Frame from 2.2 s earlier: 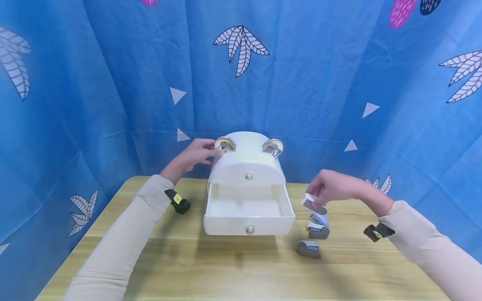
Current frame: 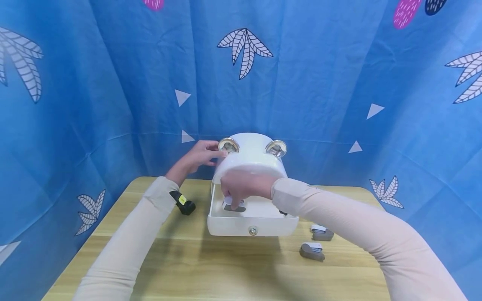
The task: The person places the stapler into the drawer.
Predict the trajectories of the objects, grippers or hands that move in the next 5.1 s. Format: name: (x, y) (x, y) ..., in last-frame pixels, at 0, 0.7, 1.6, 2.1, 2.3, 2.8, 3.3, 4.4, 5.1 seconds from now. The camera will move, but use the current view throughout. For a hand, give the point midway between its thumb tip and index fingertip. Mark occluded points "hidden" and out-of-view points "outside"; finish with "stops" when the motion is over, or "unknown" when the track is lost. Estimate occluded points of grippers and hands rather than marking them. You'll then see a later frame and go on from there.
light blue stapler: (324, 219) (324, 219) (324, 219) (324, 219) (324, 219) (324, 219) (323, 220) (330, 207) (306, 193)
right hand: (232, 204) (232, 202) (269, 194) (307, 192) (315, 199) (321, 216) (321, 220) (322, 206) (301, 192)

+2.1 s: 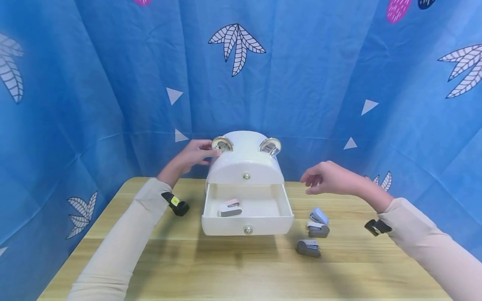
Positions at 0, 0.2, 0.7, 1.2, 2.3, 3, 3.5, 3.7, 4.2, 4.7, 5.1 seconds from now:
light blue stapler: (319, 217) (319, 217) (319, 217) (318, 216) (323, 205) (299, 193) (272, 192) (267, 194) (263, 200) (262, 203) (260, 203)
right hand: (301, 190) (309, 196) (315, 212) (316, 217) (316, 204) (295, 191) (269, 189) (265, 191) (264, 197) (263, 198) (261, 200)

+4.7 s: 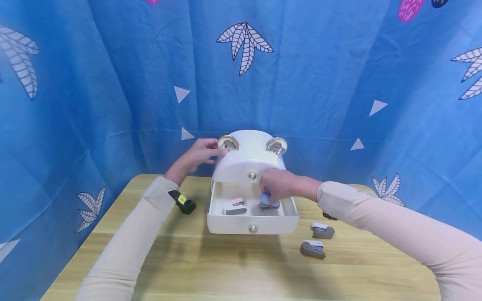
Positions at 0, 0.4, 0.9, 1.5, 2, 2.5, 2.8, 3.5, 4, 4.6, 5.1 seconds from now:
white rectangular drawer: (252, 212) (252, 212) (252, 212) (252, 212) (252, 212) (252, 212) (252, 212) (251, 210) (250, 206) (249, 196) (250, 190)
right hand: (269, 198) (266, 200) (263, 198) (261, 195) (252, 203) (252, 237) (251, 244) (246, 238) (245, 230) (243, 209) (244, 201)

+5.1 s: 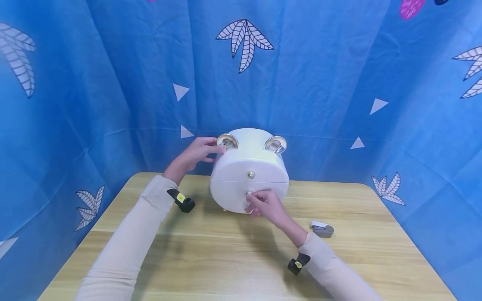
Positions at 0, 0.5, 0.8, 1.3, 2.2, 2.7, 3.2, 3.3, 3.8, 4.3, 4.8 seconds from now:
white curved drawer: (242, 207) (242, 207) (242, 207) (242, 207) (247, 207) (247, 208) (247, 207) (246, 208) (246, 208) (248, 215) (248, 228)
right hand: (243, 201) (244, 199) (244, 199) (245, 201) (244, 212) (243, 211) (242, 212) (242, 212) (242, 215) (244, 227) (243, 250)

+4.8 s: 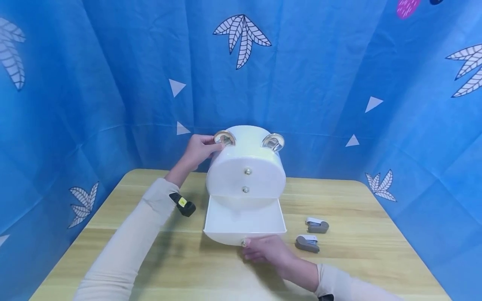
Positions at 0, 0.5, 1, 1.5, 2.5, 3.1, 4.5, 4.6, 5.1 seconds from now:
gray and white stapler: (317, 226) (317, 226) (317, 226) (317, 226) (318, 226) (317, 226) (291, 206) (287, 207) (271, 212)
right hand: (240, 246) (238, 251) (256, 255) (299, 214) (314, 228) (315, 228) (288, 207) (285, 207) (270, 212)

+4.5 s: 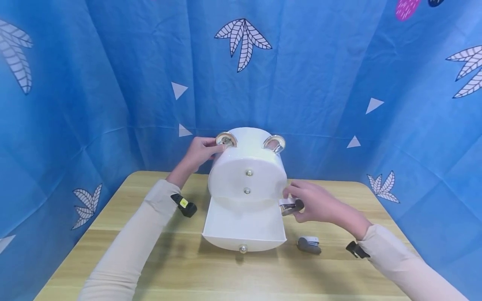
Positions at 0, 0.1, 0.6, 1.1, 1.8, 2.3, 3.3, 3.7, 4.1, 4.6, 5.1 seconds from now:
gray and white stapler: (291, 207) (288, 208) (272, 213) (268, 222) (253, 223) (246, 224) stops
right hand: (289, 208) (286, 208) (270, 212) (265, 223) (253, 222) (251, 220) (302, 231) (307, 242) (309, 246) (310, 244) (308, 238)

